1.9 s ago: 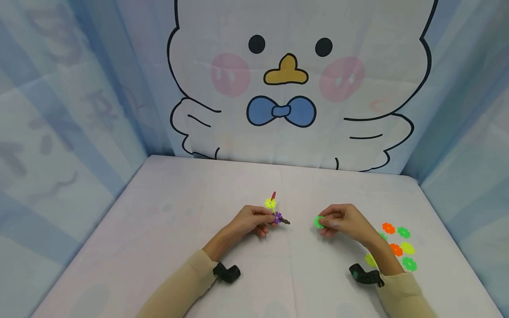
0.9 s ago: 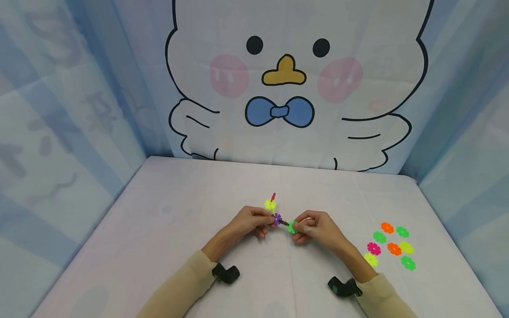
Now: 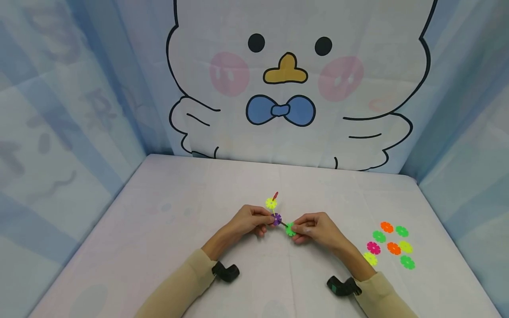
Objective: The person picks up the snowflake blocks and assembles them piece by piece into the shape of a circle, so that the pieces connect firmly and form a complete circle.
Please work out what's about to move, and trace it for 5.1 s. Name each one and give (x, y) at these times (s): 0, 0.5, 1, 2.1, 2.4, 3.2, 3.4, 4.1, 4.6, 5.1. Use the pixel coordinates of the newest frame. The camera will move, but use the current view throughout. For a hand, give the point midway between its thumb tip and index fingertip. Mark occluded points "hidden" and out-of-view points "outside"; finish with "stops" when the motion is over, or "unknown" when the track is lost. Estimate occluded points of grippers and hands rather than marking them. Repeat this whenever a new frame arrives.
multicolored snowflake block chain: (274, 213) (275, 214) (274, 213) (272, 204) (272, 205) stops
green snowflake block: (291, 230) (290, 231) (291, 229) (283, 221) (282, 223) (280, 218) stops
orange snowflake block: (387, 227) (387, 227) (387, 227) (387, 227) (387, 227) (387, 227) (386, 225) (376, 218) (332, 211) (292, 218)
right hand: (293, 227) (293, 228) (292, 227) (288, 219) (287, 221) (378, 216) (387, 223) (378, 215) (335, 210) (297, 218)

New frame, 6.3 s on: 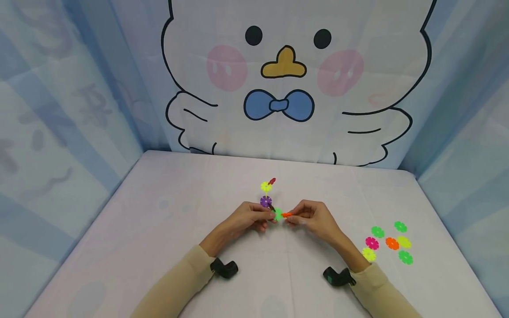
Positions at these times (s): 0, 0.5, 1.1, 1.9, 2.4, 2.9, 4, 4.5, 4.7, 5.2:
green snowflake block: (401, 226) (401, 226) (401, 226) (401, 226) (401, 226) (401, 226) hidden (394, 221) (371, 214) (314, 211)
right hand: (290, 217) (289, 218) (288, 218) (287, 218) (286, 219) (307, 211) unknown

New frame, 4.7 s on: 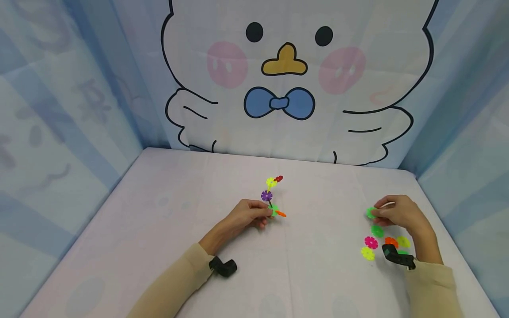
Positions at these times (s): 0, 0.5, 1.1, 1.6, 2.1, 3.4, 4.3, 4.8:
multicolored snowflake block chain: (267, 195) (267, 195) (267, 196) (267, 196) (268, 196) (267, 198) (270, 192) (275, 188)
green snowflake block: (371, 213) (313, 210) (289, 221) (288, 223) (288, 221) (285, 225) (285, 219) (281, 217)
right hand: (373, 210) (317, 208) (293, 219) (291, 220) (291, 218) (288, 221) (288, 214) (285, 215)

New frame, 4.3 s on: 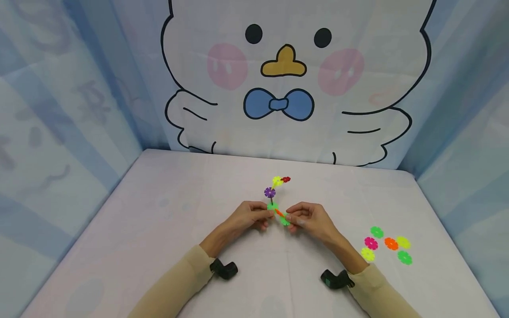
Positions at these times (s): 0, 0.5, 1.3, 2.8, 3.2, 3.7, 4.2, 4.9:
green snowflake block: (377, 232) (377, 232) (377, 232) (371, 226) (337, 221) (301, 217) (290, 219) (288, 219)
right hand: (288, 215) (284, 215) (327, 216) (371, 225) (340, 220) (304, 217) (291, 221) (289, 222)

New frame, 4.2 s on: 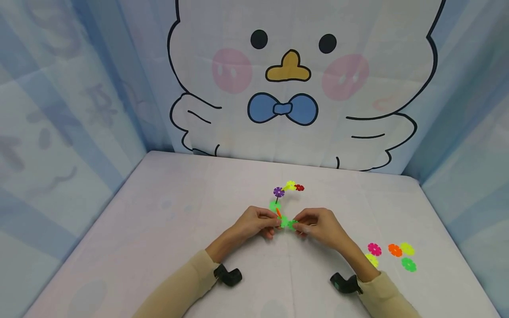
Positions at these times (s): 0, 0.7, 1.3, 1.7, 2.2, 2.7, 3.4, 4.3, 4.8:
right hand: (294, 226) (291, 227) (290, 227) (290, 226) (288, 227) (290, 226) (349, 234) (375, 248) (372, 246)

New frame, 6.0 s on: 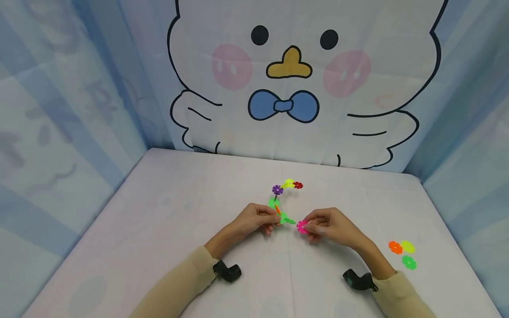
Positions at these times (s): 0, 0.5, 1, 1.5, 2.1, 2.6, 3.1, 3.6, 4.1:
multicolored snowflake block chain: (278, 191) (278, 190) (278, 190) (278, 190) (278, 190) (280, 189) (286, 184) (288, 185) (291, 186)
green snowflake block: (274, 203) (274, 204) (274, 203) (274, 203) (273, 203) (274, 203) (278, 195) stops
green snowflake block: (284, 218) (284, 219) (283, 218) (282, 219) (281, 220) (282, 220) (279, 212) stops
pink snowflake block: (302, 227) (299, 228) (298, 227) (297, 228) (295, 230) (294, 229) (291, 224) (287, 226) (286, 226)
right hand: (305, 227) (300, 227) (299, 227) (298, 228) (296, 229) (296, 229) (295, 225) (291, 227) (290, 228)

